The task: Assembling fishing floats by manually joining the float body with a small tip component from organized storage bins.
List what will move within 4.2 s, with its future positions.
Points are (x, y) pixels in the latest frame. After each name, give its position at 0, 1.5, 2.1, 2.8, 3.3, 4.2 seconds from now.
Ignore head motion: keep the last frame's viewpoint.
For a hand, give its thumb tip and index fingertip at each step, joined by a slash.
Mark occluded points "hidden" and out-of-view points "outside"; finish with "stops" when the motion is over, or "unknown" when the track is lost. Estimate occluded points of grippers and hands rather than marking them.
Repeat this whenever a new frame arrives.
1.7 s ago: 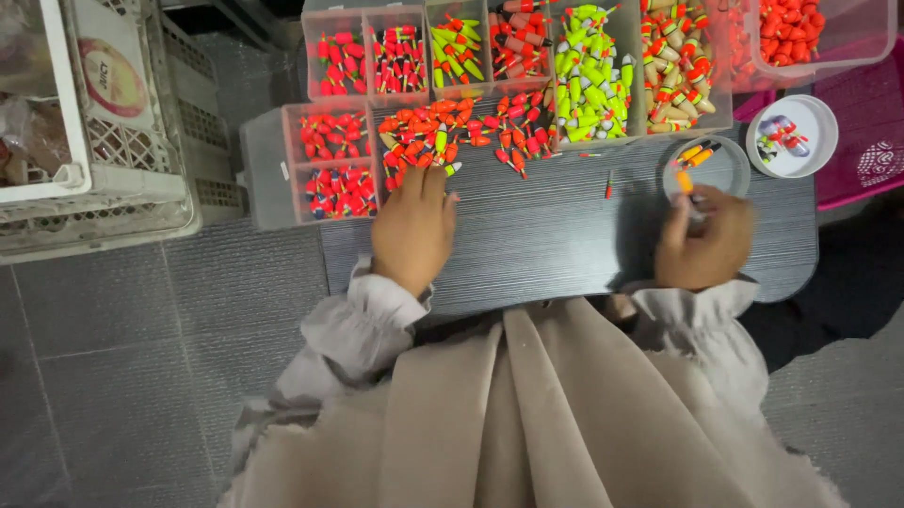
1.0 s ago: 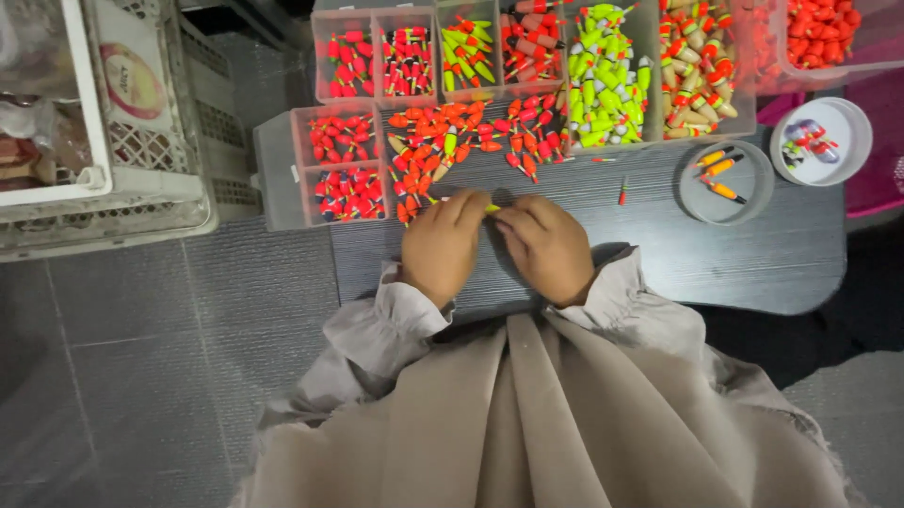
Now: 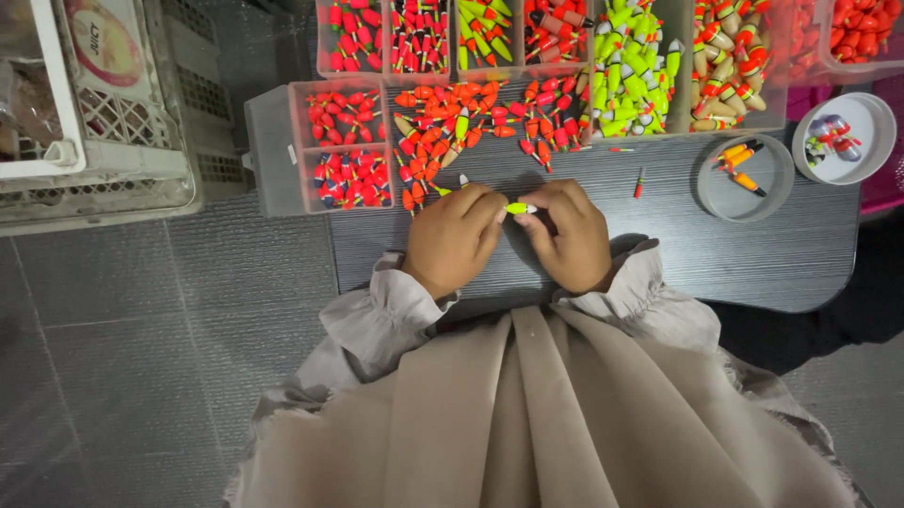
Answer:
neon yellow and white float: (520, 209) (523, 223) (599, 158) hidden hidden hidden
left hand: (500, 217)/(502, 208) (505, 218)/(506, 218) (487, 206)/(488, 184) (486, 205)/(485, 183) (498, 218)/(499, 201) (496, 218)/(494, 195)
right hand: (520, 213)/(524, 196) (520, 230)/(523, 212) (606, 171)/(618, 170) (504, 199)/(508, 183) (503, 215)/(506, 203) (508, 217)/(502, 204)

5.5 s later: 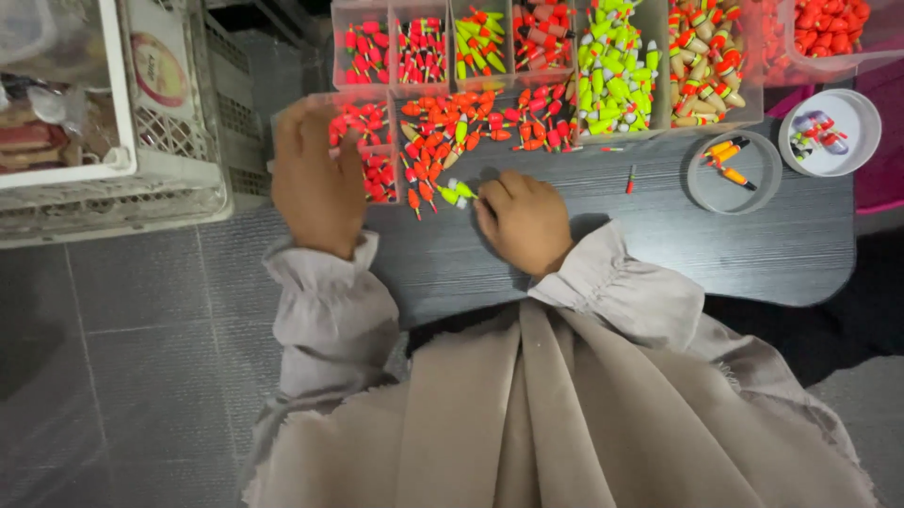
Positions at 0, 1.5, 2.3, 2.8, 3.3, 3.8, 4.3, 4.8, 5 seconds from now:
neon yellow and white float: (463, 189) (490, 209) (489, 207) (490, 212) hidden hidden hidden hidden hidden
neon yellow and white float: (451, 196) hidden hidden hidden (424, 211) (492, 231) (505, 231) stops
left hand: (354, 129)/(336, 113) (487, 210)/(488, 200) (490, 212)/(490, 198) (494, 218)/(503, 199) (421, 230)/(413, 214) (497, 238)/(491, 225) (492, 233)/(494, 232) (490, 233)/(493, 237) (498, 238)/(497, 241)
right hand: (476, 203)/(483, 194) (504, 202)/(501, 214) (506, 201)/(505, 214) (512, 218)/(510, 222) (622, 114)/(641, 93) (503, 240)/(498, 224) (512, 234)/(513, 223) (509, 244)/(511, 224) (518, 233)/(513, 225)

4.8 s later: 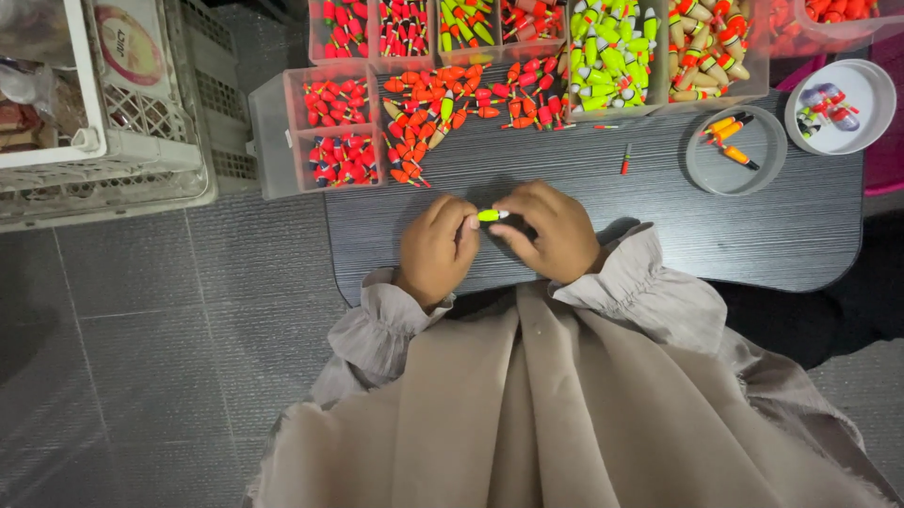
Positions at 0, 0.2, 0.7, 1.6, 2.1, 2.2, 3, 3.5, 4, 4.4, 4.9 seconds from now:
small red-orange float: (412, 169) (412, 169) (412, 169) (412, 169) (412, 169) (412, 169) (470, 233) (469, 227) stops
left hand: (473, 215)/(476, 220) (481, 221)/(481, 224) (480, 222)/(482, 226) (485, 220)/(483, 211) (408, 217)/(401, 203) (404, 220)/(394, 205) (457, 232)/(464, 233) (474, 234)/(472, 231) (463, 229)/(466, 212) (468, 227)/(471, 221) (472, 237)/(467, 214)
right hand: (493, 226)/(495, 205) (502, 215)/(498, 207) (497, 229)/(500, 208) (509, 216)/(516, 201) (432, 202)/(436, 178) (421, 199)/(425, 178) (473, 235)/(479, 236) (480, 226)/(488, 237) stops

